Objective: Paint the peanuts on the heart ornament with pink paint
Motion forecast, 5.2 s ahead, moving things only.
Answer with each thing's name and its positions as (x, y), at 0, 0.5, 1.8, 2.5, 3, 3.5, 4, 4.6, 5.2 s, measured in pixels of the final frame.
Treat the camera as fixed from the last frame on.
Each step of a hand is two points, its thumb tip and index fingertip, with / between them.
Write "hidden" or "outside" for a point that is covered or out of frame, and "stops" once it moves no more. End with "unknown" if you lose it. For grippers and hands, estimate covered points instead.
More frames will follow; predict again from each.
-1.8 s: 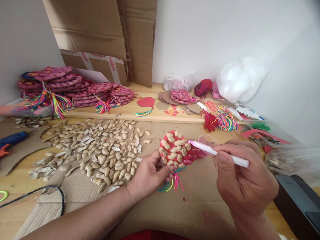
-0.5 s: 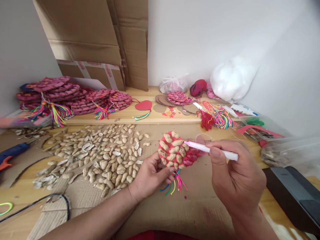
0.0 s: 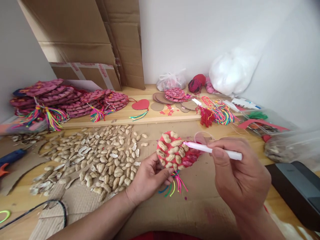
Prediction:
peanut-covered heart ornament with tassel: (176, 152) (176, 152) (177, 153) (178, 153) (177, 153) (179, 153) (178, 152) (171, 145) (170, 145)
white paint brush pen with pink tip: (213, 150) (213, 152) (218, 153) (212, 151) (210, 155) (215, 152) (215, 153) (228, 143) (212, 140)
left hand: (178, 169)/(172, 163) (177, 169)/(172, 164) (177, 169)/(172, 165) (177, 169)/(172, 164) (177, 168)/(172, 163) (177, 168)/(173, 163) (177, 168)/(173, 163) (174, 163)/(168, 158) (173, 162)/(168, 157)
right hand: (212, 151)/(211, 146) (211, 152)/(210, 148) (217, 151)/(216, 149) (208, 151)/(209, 147) (207, 153)/(209, 150) (208, 151)/(211, 148) (207, 152)/(210, 147) (228, 141)/(230, 139) (210, 137)/(212, 138)

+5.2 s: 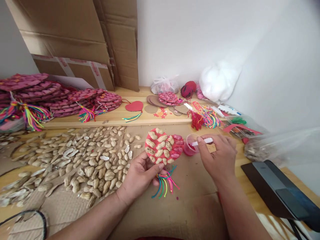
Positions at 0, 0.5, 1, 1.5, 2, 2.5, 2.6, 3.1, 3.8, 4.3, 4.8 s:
peanut-covered heart ornament with tassel: (163, 147) (165, 147) (165, 148) (168, 150) stops
white paint brush pen with pink tip: (202, 142) (200, 142) (215, 141) (197, 151) (191, 151) (193, 152) (193, 152) (198, 151) (195, 153) (192, 155) (192, 156)
right hand: (200, 138)/(201, 140) (199, 139)/(199, 139) (216, 138)/(217, 137) (192, 152)/(195, 148) (187, 152)/(188, 148) (188, 152)/(190, 148) (189, 152)/(190, 148) (193, 152)/(195, 148) (190, 154)/(191, 150) (188, 155)/(189, 153) (187, 156)/(189, 154)

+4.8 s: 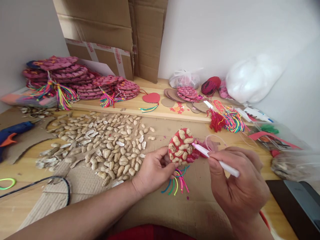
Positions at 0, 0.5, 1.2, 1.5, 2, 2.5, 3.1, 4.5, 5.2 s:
white paint brush pen with pink tip: (215, 159) (215, 159) (227, 159) (229, 158) (234, 157) (237, 158) (236, 157) (237, 158) (246, 159)
right hand: (209, 158)/(212, 156) (211, 159)/(213, 157) (221, 159)/(225, 156) (223, 159)/(227, 154) (228, 156)/(231, 154) (231, 156)/(234, 155) (231, 156)/(234, 155) (233, 155)/(235, 156) (237, 156)/(240, 155)

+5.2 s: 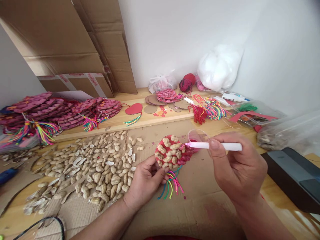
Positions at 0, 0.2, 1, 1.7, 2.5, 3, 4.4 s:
peanut-covered heart ornament with tassel: (173, 153) (173, 153) (173, 153) (173, 153) (172, 152) (167, 147) (174, 153)
white paint brush pen with pink tip: (214, 145) (211, 145) (213, 144) (213, 145) (207, 146) (206, 137) (201, 143)
left hand: (172, 168)/(169, 166) (172, 168)/(169, 166) (172, 168)/(168, 166) (172, 168)/(167, 167) (172, 169)/(167, 168) (169, 163)/(165, 160) (172, 169)/(169, 166)
right hand: (208, 145)/(210, 143) (208, 144)/(209, 142) (210, 142)/(210, 140) (210, 142)/(209, 140) (206, 144)/(206, 143) (204, 133)/(206, 135) (201, 144)/(200, 140)

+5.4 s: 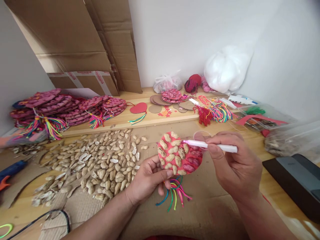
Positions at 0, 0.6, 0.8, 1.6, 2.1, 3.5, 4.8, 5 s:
white paint brush pen with pink tip: (210, 145) (201, 152) (199, 156) (208, 151) (209, 153) (217, 149) (216, 149) (220, 148)
right hand: (208, 147)/(208, 144) (198, 155)/(199, 152) (194, 158)/(194, 154) (203, 153)/(204, 150) (206, 154)/(206, 151) (215, 149)/(214, 147) (216, 148)/(216, 147) (218, 147)/(218, 146)

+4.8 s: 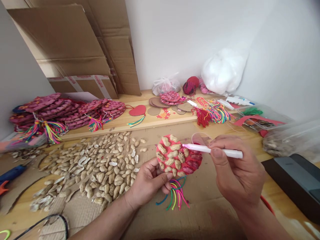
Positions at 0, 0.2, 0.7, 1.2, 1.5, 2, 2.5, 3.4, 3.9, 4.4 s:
peanut-covered heart ornament with tassel: (178, 156) (177, 155) (174, 153) (176, 154) (175, 154) (171, 149) (171, 150) (171, 150) (174, 153) (175, 155)
white paint brush pen with pink tip: (213, 150) (216, 149) (209, 151) (207, 150) (209, 153) (211, 140) (207, 143) (225, 139) (204, 149) (203, 149)
left hand: (177, 173)/(171, 171) (176, 172)/(170, 170) (173, 170)/(170, 168) (174, 171)/(171, 170) (174, 171)/(170, 169) (172, 167)/(169, 164) (172, 166)/(169, 164) (172, 166)/(169, 165) (173, 169)/(170, 167) (175, 170)/(171, 170)
right hand: (212, 150)/(212, 149) (214, 149)/(214, 148) (207, 151)/(206, 150) (207, 151)/(205, 149) (207, 152)/(206, 152) (210, 136)/(211, 137) (203, 138)/(206, 140) (224, 137)/(223, 135) (203, 148)/(201, 147) (203, 148)/(201, 147)

